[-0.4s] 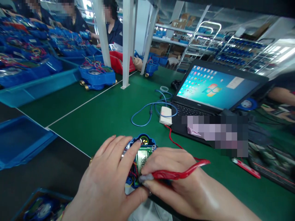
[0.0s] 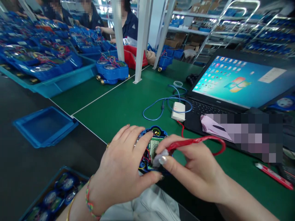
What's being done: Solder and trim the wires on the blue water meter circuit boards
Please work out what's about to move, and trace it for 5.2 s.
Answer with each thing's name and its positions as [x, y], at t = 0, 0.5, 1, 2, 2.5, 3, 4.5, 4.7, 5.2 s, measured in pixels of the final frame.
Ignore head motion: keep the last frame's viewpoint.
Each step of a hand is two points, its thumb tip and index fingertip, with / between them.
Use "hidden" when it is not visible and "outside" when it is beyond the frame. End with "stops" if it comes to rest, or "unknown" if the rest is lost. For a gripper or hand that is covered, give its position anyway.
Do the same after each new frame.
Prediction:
red cable probe with grey tip: [181, 144] [182, 151] [181, 155] [181, 163] [181, 186] [171, 192] [253, 141] [213, 146] [189, 158]
left hand: [158, 169]/[154, 136] [159, 170]/[154, 136] [158, 168]/[153, 135] [153, 165]/[153, 135] [149, 166]/[154, 134] [151, 166]/[153, 135] unknown
right hand: [163, 157]/[159, 159] [160, 160]/[157, 161] [159, 160]/[155, 161] [157, 166]/[154, 163] [160, 171]/[153, 178] [164, 167]/[155, 181] [211, 144]/[208, 139] [179, 156]/[178, 153] [165, 166]/[162, 166]

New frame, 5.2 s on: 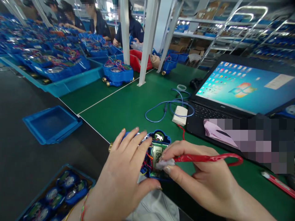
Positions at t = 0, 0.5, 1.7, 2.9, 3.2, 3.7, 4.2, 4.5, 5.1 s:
red cable probe with grey tip: [190, 158] [186, 166] [184, 173] [187, 163] [190, 158] [199, 148] [227, 168] [197, 150] [184, 159]
left hand: [158, 180]/[153, 140] [158, 180]/[153, 142] [158, 179]/[153, 142] [158, 178]/[153, 140] [158, 179]/[153, 140] [168, 187]/[157, 153] [152, 177]/[160, 199] [141, 164]/[145, 162] [152, 171]/[151, 141]
right hand: [166, 165]/[164, 164] [163, 171]/[161, 172] [161, 169]/[158, 170] [165, 167]/[161, 165] [166, 164]/[163, 162] [169, 157]/[169, 157] [187, 166]/[191, 165] [172, 158]/[168, 157] [163, 162]/[158, 162]

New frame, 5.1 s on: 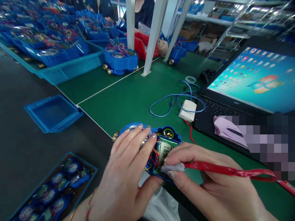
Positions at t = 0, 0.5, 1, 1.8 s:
red cable probe with grey tip: [203, 166] [200, 168] [197, 166] [196, 172]

